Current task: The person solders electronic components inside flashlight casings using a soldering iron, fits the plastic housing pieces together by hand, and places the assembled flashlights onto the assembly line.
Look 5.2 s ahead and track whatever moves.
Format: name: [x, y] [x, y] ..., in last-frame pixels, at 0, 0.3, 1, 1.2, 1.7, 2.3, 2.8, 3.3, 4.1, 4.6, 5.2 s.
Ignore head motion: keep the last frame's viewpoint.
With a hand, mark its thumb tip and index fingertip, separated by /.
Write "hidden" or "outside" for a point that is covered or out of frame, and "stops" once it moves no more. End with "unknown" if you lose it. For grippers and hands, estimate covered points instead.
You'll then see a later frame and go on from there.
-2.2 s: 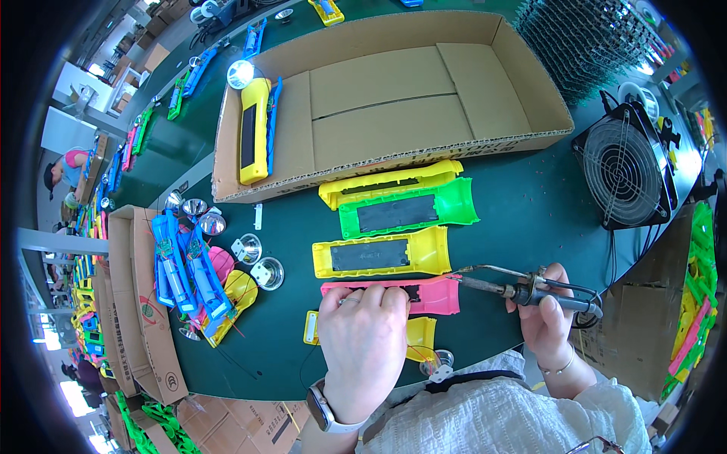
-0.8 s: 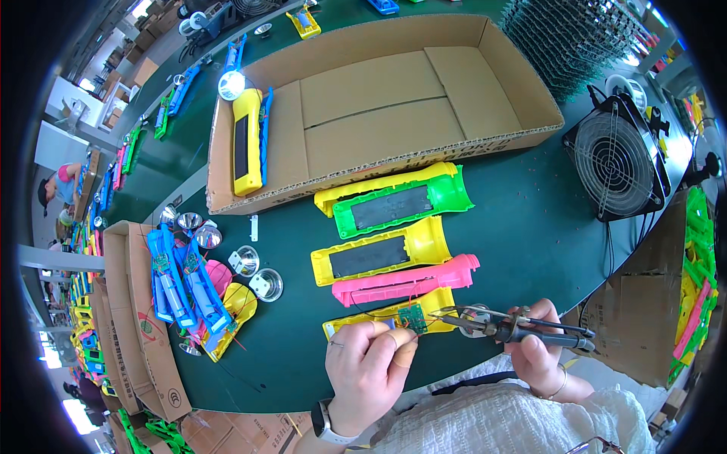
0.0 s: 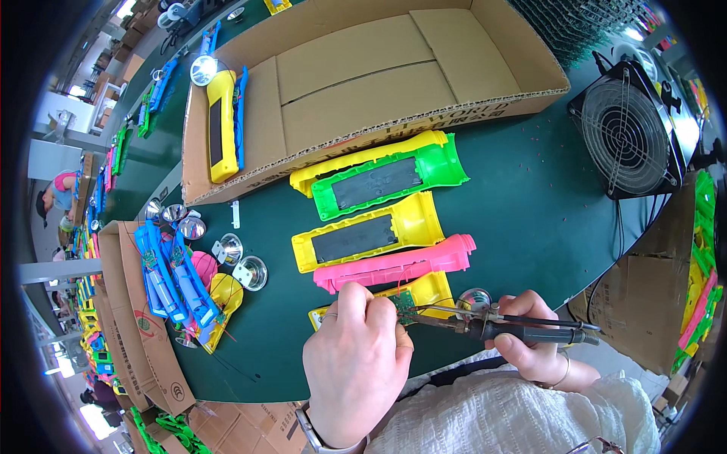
soldering iron: [498, 327] [496, 327] [520, 309] [525, 306] [535, 298] [503, 306] [502, 304] [508, 306] [541, 291] [517, 317] [577, 264]
pink flashlight casing with solar panel: [394, 266] [394, 266] [394, 266] [394, 266] [394, 266] [394, 266] [394, 266] [394, 266] [394, 266] [394, 266] [402, 295]
yellow flashlight casing with circuit board and reflector: [392, 302] [392, 302] [392, 302] [392, 302] [392, 302] [392, 302] [392, 302] [392, 302] [392, 302] [392, 302] [394, 320]
left hand: [387, 331]/[382, 331] [386, 330]/[382, 330] [389, 319]/[380, 314] [391, 328]/[382, 317] [382, 362]/[383, 361] [385, 337]/[395, 329] [386, 334]/[393, 332] [383, 336]/[396, 331] [384, 337]/[395, 329] [385, 339]/[392, 334] [347, 296]/[354, 275]
right hand: [495, 342]/[505, 321] [492, 343]/[504, 323] [540, 316]/[527, 298] [545, 310]/[536, 294] [561, 303]/[550, 285] [516, 312]/[515, 294] [509, 313]/[512, 293] [518, 313]/[519, 297] [557, 298]/[547, 283] [515, 337]/[526, 313] [601, 271]/[590, 255]

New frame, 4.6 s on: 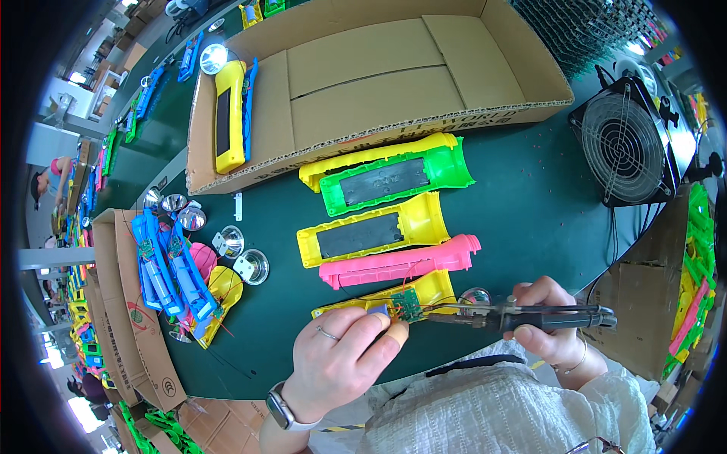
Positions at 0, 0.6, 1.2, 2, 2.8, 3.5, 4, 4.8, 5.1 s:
soldering iron: [517, 317] [574, 268] [561, 257] [568, 251] [577, 236] [558, 269] [492, 294] [476, 295] [487, 290]
pink flashlight casing with solar panel: [400, 263] [407, 293] [363, 318] [268, 109] stops
yellow flashlight casing with circuit board and reflector: [387, 302] [394, 324] [378, 300] [248, 120] stops
blue flashlight casing with circuit board and reflector: [190, 58] [190, 58] [190, 58] [175, 60] [389, 331] [402, 330] stops
yellow flashlight casing with solar panel: [371, 232] [371, 232] [371, 232] [371, 232] [371, 232] [425, 265] [423, 273] [431, 274] [429, 274]
left hand: [388, 337]/[396, 331] [353, 293]/[361, 272] [352, 356]/[330, 315] [184, 64]/[167, 69] [345, 365]/[345, 344] [383, 311]/[375, 304] [364, 300]/[368, 293] [371, 296]/[371, 292] [369, 296]/[367, 293]
right hand: [514, 336]/[525, 314] [597, 275]/[586, 260] [576, 259]/[568, 251] [579, 267]/[572, 244] [590, 244]/[583, 230] [583, 276]/[570, 261] [493, 302]/[499, 287] [471, 307]/[484, 287] [488, 301]/[498, 285]

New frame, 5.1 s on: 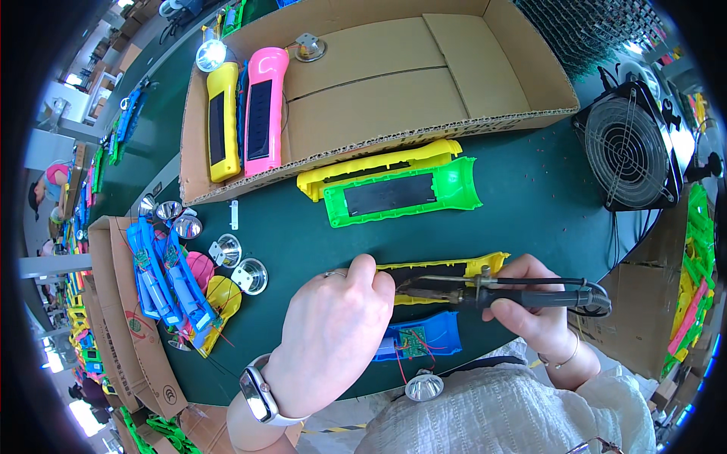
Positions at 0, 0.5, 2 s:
soldering iron: [488, 296] [507, 290] [478, 270]
yellow flashlight casing with solar panel: [429, 279] [431, 280] [382, 272]
left hand: [368, 304]/[366, 302] [367, 301]/[364, 302] [400, 315]/[399, 314]
right hand: [490, 308]/[500, 291] [516, 299]/[516, 282] [500, 275]/[488, 256]

